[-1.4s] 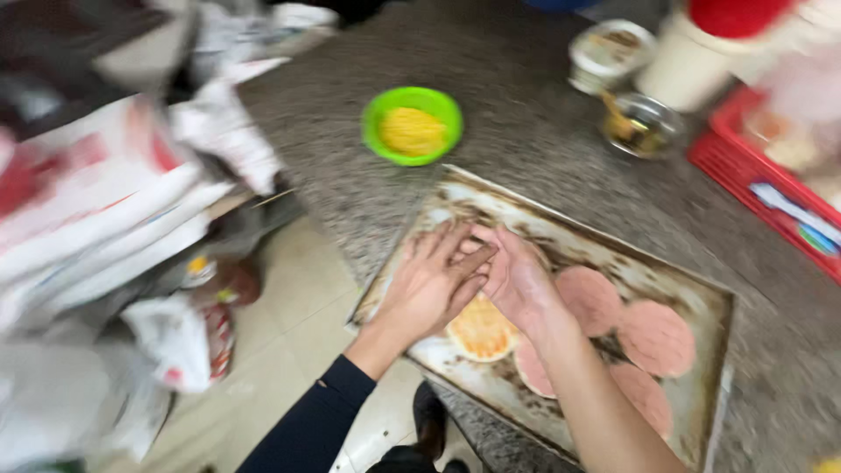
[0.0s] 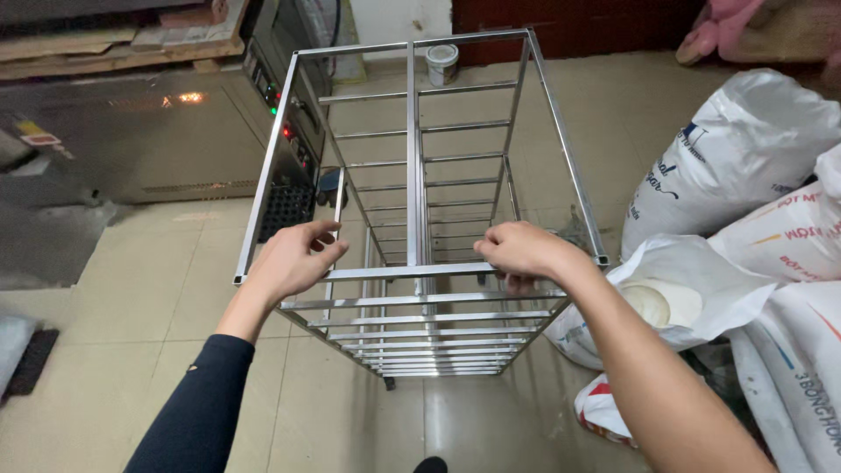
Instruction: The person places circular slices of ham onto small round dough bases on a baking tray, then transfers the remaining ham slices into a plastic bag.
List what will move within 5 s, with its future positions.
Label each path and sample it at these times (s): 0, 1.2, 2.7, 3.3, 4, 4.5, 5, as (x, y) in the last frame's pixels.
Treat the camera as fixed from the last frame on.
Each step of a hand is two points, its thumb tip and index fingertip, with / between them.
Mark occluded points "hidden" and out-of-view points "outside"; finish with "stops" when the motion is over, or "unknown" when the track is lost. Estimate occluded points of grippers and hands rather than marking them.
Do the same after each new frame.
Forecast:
metal tray rack: (418, 217) (671, 242) hidden hidden hidden hidden hidden
left hand: (344, 245)/(335, 226) outside outside outside outside unknown
right hand: (477, 245)/(494, 264) outside outside outside outside outside outside

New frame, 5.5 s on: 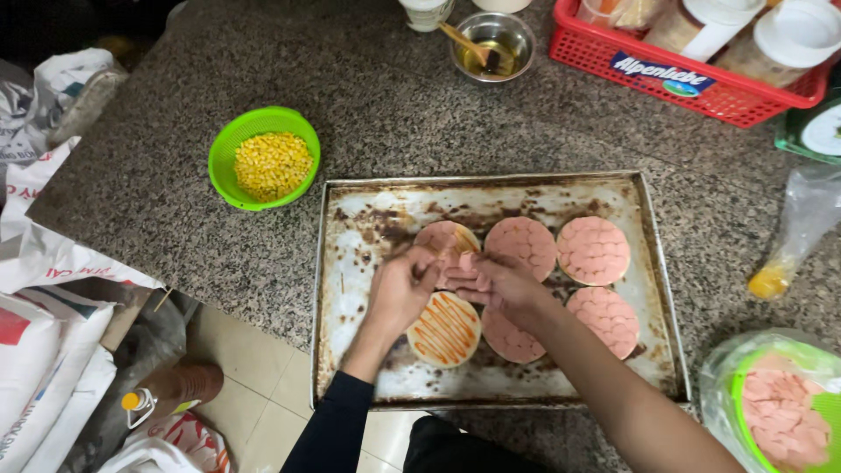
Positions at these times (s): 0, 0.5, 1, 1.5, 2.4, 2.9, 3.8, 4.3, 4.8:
handful of pink ham slices: (464, 271) (482, 251) (483, 249) (466, 252) (480, 261) (463, 254) (481, 250) (475, 247) (469, 251)
left hand: (437, 267)/(430, 265) (430, 244)/(431, 241) (440, 239)/(432, 239) (455, 245)/(453, 234) (439, 249)/(429, 235) (454, 241)/(453, 231) (426, 232)/(420, 233) (447, 235)/(451, 228) (452, 234)/(451, 223)
right hand: (474, 262)/(462, 263) (489, 247)/(480, 241) (488, 242)/(481, 240) (470, 245)/(461, 243) (476, 254)/(469, 250) (467, 235)/(455, 241) (481, 235)/(472, 236) (468, 232)/(463, 232) (467, 229)/(455, 235)

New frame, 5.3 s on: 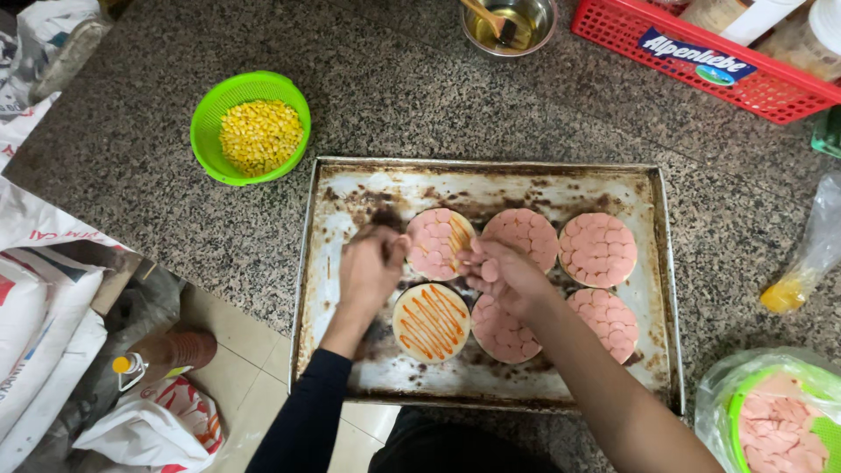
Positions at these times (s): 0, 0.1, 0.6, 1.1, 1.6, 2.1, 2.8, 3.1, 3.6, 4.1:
handful of pink ham slices: (482, 264) (489, 265) (491, 264) (478, 264) (524, 252) (520, 250) (491, 244) (493, 247) (518, 247) (515, 251)
left hand: (403, 242)/(398, 250) (399, 244)/(393, 243) (421, 247)/(412, 244) (459, 248)/(459, 238) (459, 225)/(462, 223) (458, 219)/(447, 220) (484, 234)/(484, 226) (490, 236)/(482, 235) (447, 223)/(446, 221) (464, 232)/(460, 235)
right hand: (479, 241)/(469, 246) (483, 248)/(475, 246) (483, 244)/(475, 249) (476, 250)/(465, 241) (521, 229)/(516, 224) (517, 244)/(508, 227) (498, 236)/(490, 229) (503, 231)/(490, 234) (522, 237)/(512, 226) (517, 248)/(510, 243)

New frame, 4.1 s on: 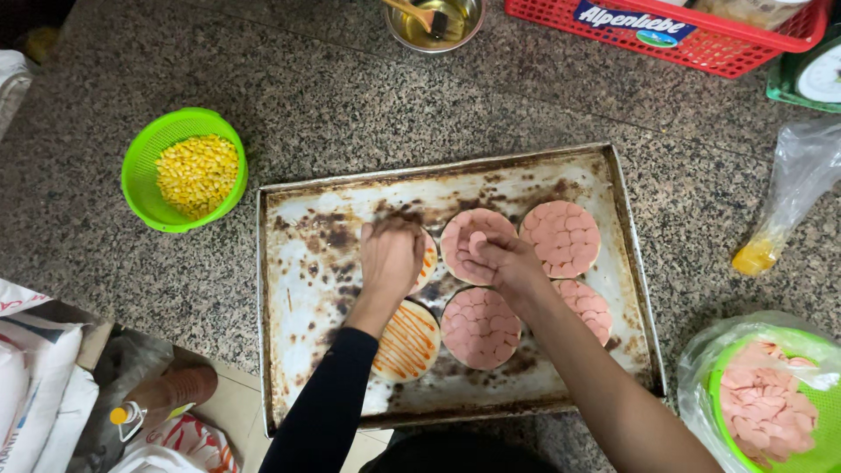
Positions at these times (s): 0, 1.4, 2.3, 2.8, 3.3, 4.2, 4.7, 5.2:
handful of pink ham slices: (477, 246) (475, 254) (463, 257) (450, 267) (463, 259) hidden hidden hidden
left hand: (421, 237)/(418, 240) (405, 244)/(399, 247) (429, 248)/(421, 263) (431, 265)/(430, 269) (422, 265)/(416, 268) (406, 263)/(402, 260) (414, 275)/(406, 274) (407, 265)/(394, 274)
right hand: (478, 243)/(471, 238) (482, 247)/(472, 241) (473, 256)/(463, 245) (461, 270)/(451, 258) (472, 260)/(465, 248) (458, 265)/(451, 253) (464, 258)/(458, 248) (477, 253)/(467, 245)

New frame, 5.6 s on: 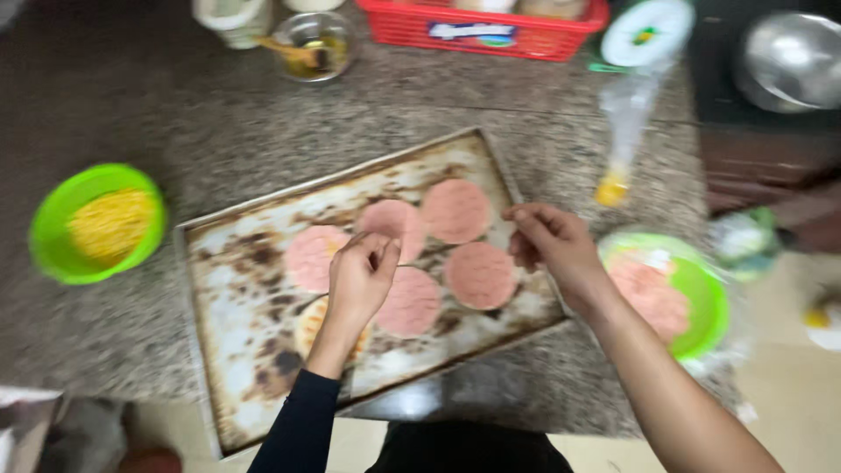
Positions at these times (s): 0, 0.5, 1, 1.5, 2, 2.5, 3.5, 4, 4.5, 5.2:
handful of pink ham slices: hidden hidden hidden hidden (712, 304) (685, 299) (361, 261) (353, 244) (377, 239) (359, 242)
left hand: (396, 242)/(389, 252) (668, 331)/(666, 320) (670, 338)/(669, 320) (667, 339)/(665, 321) (685, 341)/(680, 328) (717, 342)/(709, 317) (334, 265)/(337, 262) (296, 239)/(297, 235) (321, 228)/(323, 227) (321, 232)/(322, 236)
right hand: (525, 217)/(508, 222) (712, 313)/(705, 298) (698, 332)/(684, 298) (709, 324)/(706, 314) (718, 295)/(696, 283) (695, 294)/(680, 278) (357, 252)/(350, 254) (348, 230)/(348, 234) (376, 231)/(369, 226) (358, 230)/(352, 230)

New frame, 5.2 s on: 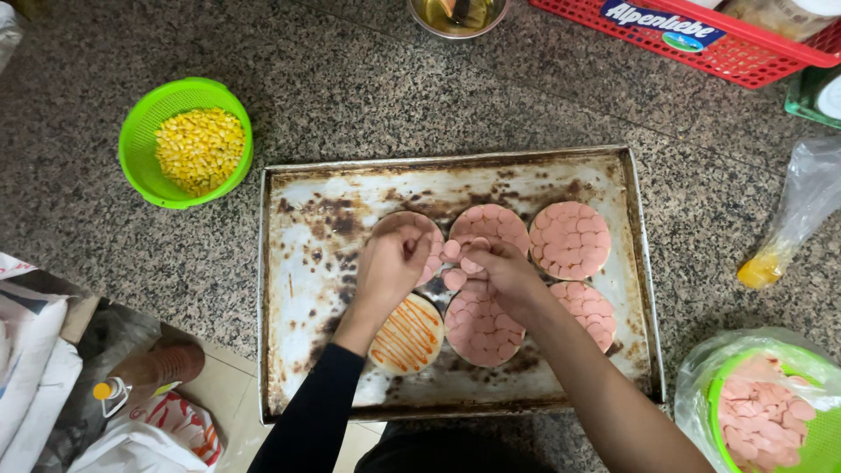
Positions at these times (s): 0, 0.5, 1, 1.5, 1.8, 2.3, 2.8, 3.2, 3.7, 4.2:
handful of pink ham slices: (464, 261) (459, 268) (479, 256) (488, 248) (478, 243) (465, 254) (480, 252) (471, 266) (441, 282) (466, 298)
left hand: (426, 243)/(423, 243) (413, 252)/(417, 248) (424, 248)/(418, 250) (426, 247)/(414, 231) (449, 257)/(447, 259) (436, 261)/(432, 257) (426, 262)/(425, 258) (420, 251)/(411, 247) (415, 291)/(409, 289) (392, 316)/(391, 312)
right hand: (468, 250)/(456, 243) (464, 258)/(448, 256) (470, 263)/(469, 251) (475, 253)/(478, 241) (464, 251)/(463, 239) (463, 252)/(456, 241) (473, 253)/(470, 242) (468, 261)/(463, 254) (447, 281)/(433, 270) (461, 276)/(456, 273)

